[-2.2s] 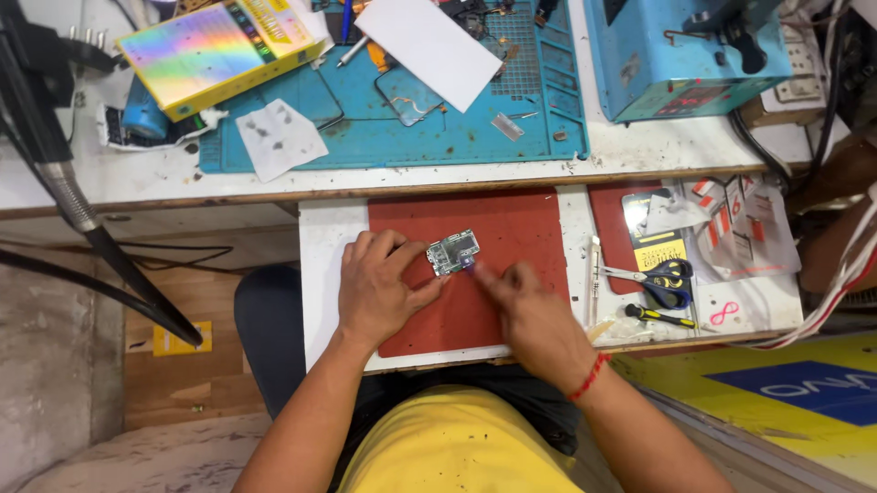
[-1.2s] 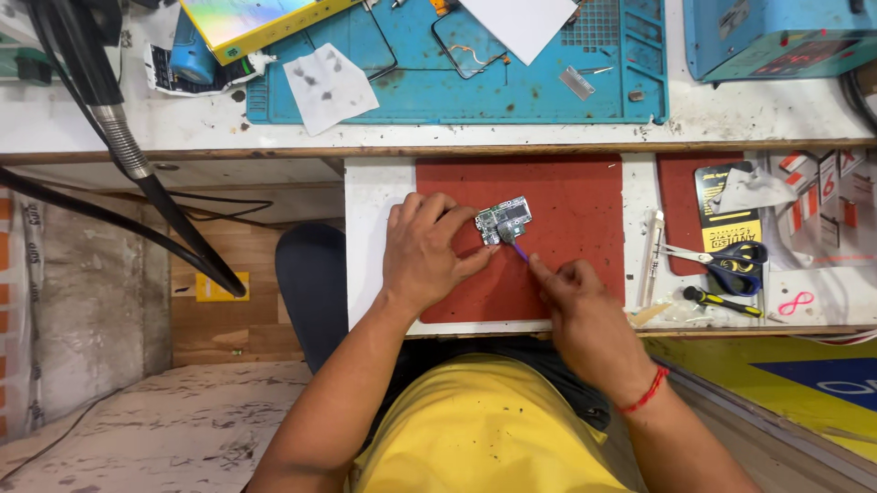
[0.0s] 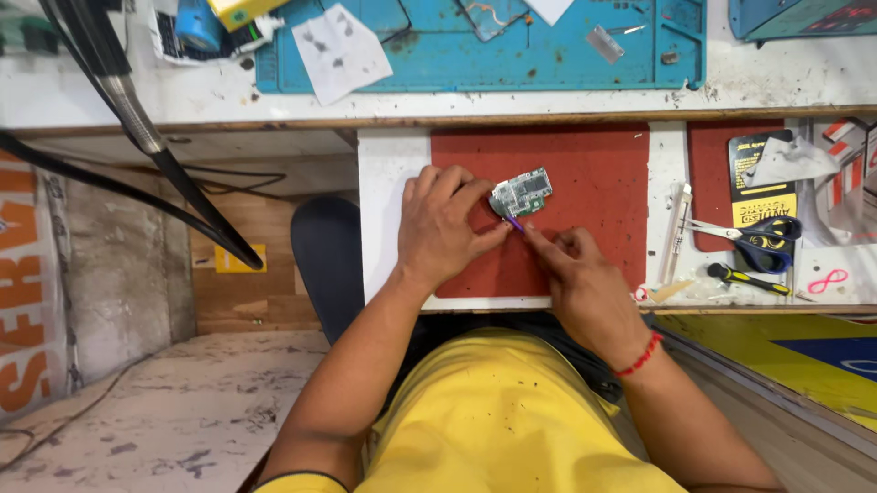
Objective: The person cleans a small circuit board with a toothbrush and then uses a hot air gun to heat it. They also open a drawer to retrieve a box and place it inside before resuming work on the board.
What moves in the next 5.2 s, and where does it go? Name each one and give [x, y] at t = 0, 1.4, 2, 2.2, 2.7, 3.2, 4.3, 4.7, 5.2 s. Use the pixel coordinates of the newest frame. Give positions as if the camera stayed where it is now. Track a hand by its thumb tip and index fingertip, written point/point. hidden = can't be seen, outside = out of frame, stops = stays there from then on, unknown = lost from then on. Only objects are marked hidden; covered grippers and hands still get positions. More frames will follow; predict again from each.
purple toothbrush: [523, 231] [519, 232] [549, 208] [532, 226] [526, 226] [546, 215] [550, 223] [562, 208] [552, 194]
right hand: [553, 268]/[527, 227] [551, 270]/[525, 230] [575, 245]/[553, 202] [567, 257]/[533, 214] [556, 257]/[531, 218] [576, 253]/[552, 210] [575, 261]/[555, 223] [580, 242]/[565, 203] [571, 230]/[554, 186]

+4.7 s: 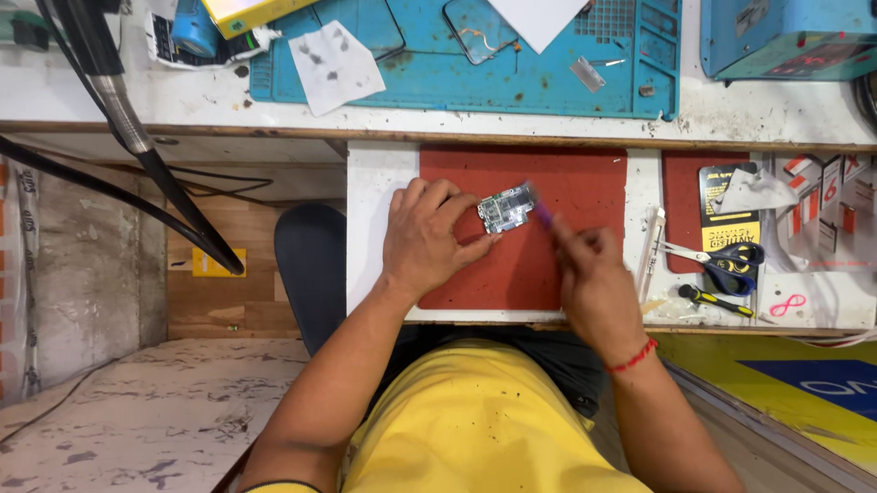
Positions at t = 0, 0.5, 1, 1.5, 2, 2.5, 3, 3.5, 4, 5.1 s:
purple toothbrush: [551, 223] [541, 209] [530, 229] [519, 229] [509, 239] [524, 230] [526, 220] [630, 204] stops
yellow tempered glass box: [254, 11] [254, 11] [254, 11] [254, 11] [254, 11] [254, 11] [254, 11] outside [410, 14] outside
left hand: [492, 239]/[475, 205] [490, 240]/[474, 204] [492, 240]/[473, 203] [489, 240]/[471, 205] [487, 240]/[474, 200] [493, 239]/[472, 201] [488, 238]/[469, 204] outside [459, 105]/outside [412, 235]/[367, 221]
right hand: [567, 257]/[553, 219] [559, 245]/[544, 202] [558, 274]/[529, 227] [551, 272]/[519, 226] [540, 278]/[513, 242] [554, 269]/[519, 227] [561, 262]/[536, 221] [580, 262]/[597, 232] [519, 189]/[561, 125] [436, 246]/[487, 207]

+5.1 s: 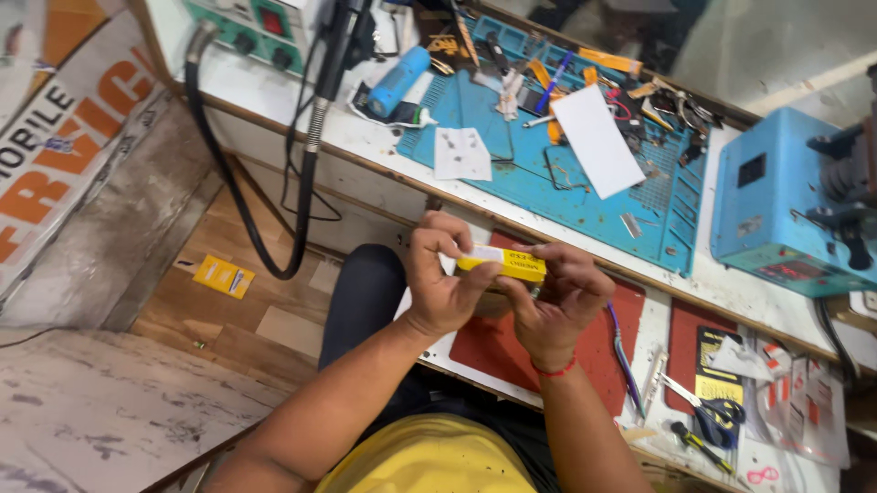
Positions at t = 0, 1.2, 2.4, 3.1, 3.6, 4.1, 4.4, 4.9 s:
yellow tempered glass box: [502, 266] [485, 242] [593, 334] [600, 340] [580, 323] [579, 323] [578, 316] [566, 315]
wooden cabinet door: [322, 226] [322, 226] [322, 226] [333, 210] [324, 217] [327, 213] [326, 215] [284, 256]
left hand: [497, 263]/[463, 247] [489, 321]/[470, 296] [396, 252]/[402, 257] [393, 236]/[411, 241] [387, 245]/[394, 250] [389, 243]/[394, 258] [386, 250]/[393, 258] [314, 327]/[322, 323]
right hand: [502, 282]/[545, 269] [506, 309]/[510, 294] [676, 363]/[678, 344] [689, 376]/[688, 355] [659, 367]/[672, 357] [653, 364]/[667, 354] [650, 357]/[666, 347] [652, 354]/[664, 343]

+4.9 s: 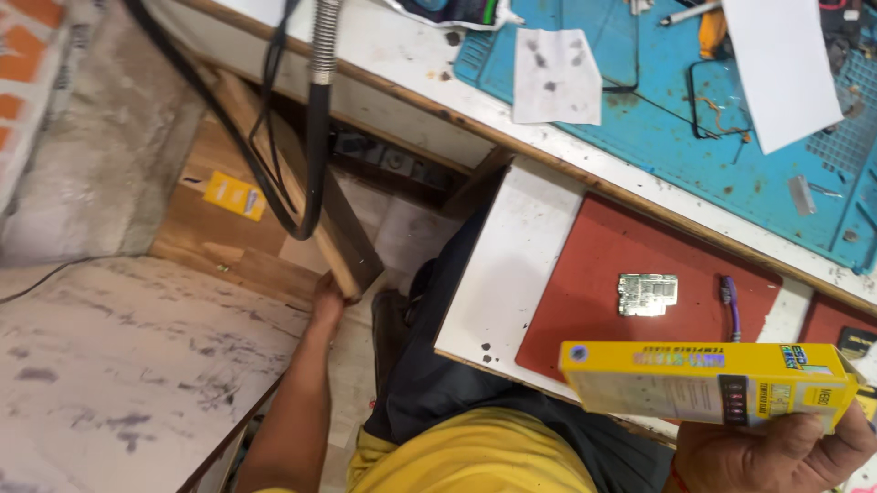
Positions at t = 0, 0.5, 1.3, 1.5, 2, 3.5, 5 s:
purple toothbrush: [733, 318] [733, 318] [733, 318] [733, 318] [733, 318] [733, 318] [635, 314]
yellow tempered glass box: [706, 383] [398, 337] [378, 159] [377, 152] hidden hidden hidden
small circuit board: [647, 293] [647, 293] [647, 293] [647, 293] [647, 293] [647, 293] [618, 289]
left hand: [344, 269]/[352, 262] [297, 468]/[315, 372] [382, 162]/[361, 170] [377, 166]/[382, 152] [408, 138]/[409, 131] [354, 237]/[354, 230] [609, 325]/[611, 273]
right hand: [803, 424]/[824, 410] [411, 457]/[417, 474] [542, 390]/[556, 382] [530, 385]/[541, 378] [529, 380]/[539, 372] [691, 392]/[729, 383] [657, 366]/[654, 312]

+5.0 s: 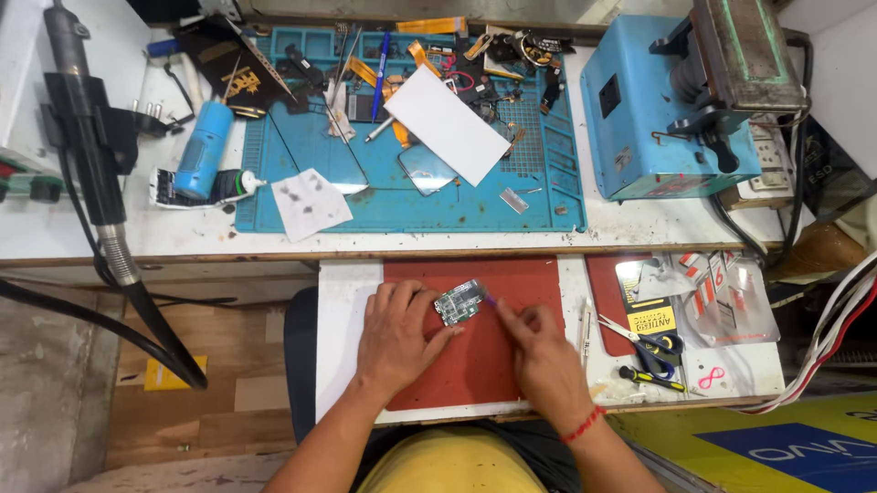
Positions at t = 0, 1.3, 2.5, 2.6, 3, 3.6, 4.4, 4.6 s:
purple toothbrush: [503, 312] [472, 326] [495, 309] [488, 335] [488, 320] [478, 325] [470, 332] [463, 328]
right hand: [519, 343]/[492, 306] [510, 353]/[478, 318] [516, 357]/[486, 318] [514, 367]/[486, 326] [515, 365]/[481, 328] [506, 346]/[481, 311] [507, 370]/[476, 328] [505, 357]/[475, 323]

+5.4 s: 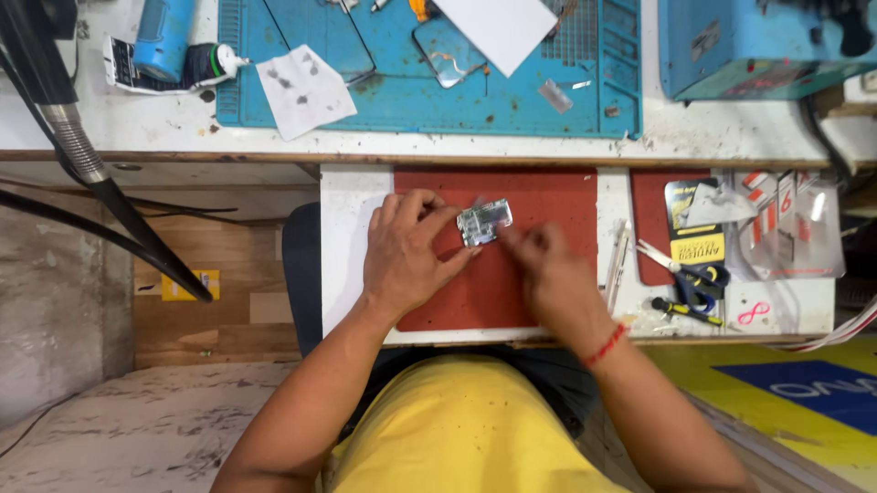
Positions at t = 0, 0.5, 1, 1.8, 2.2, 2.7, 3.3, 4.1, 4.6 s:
right hand: [530, 271]/[500, 229] [524, 288]/[498, 245] [535, 276]/[503, 235] [530, 284]/[496, 242] [530, 275]/[500, 233] [526, 281]/[501, 239] [525, 269]/[498, 227] [521, 269]/[490, 228] [512, 266]/[491, 230]

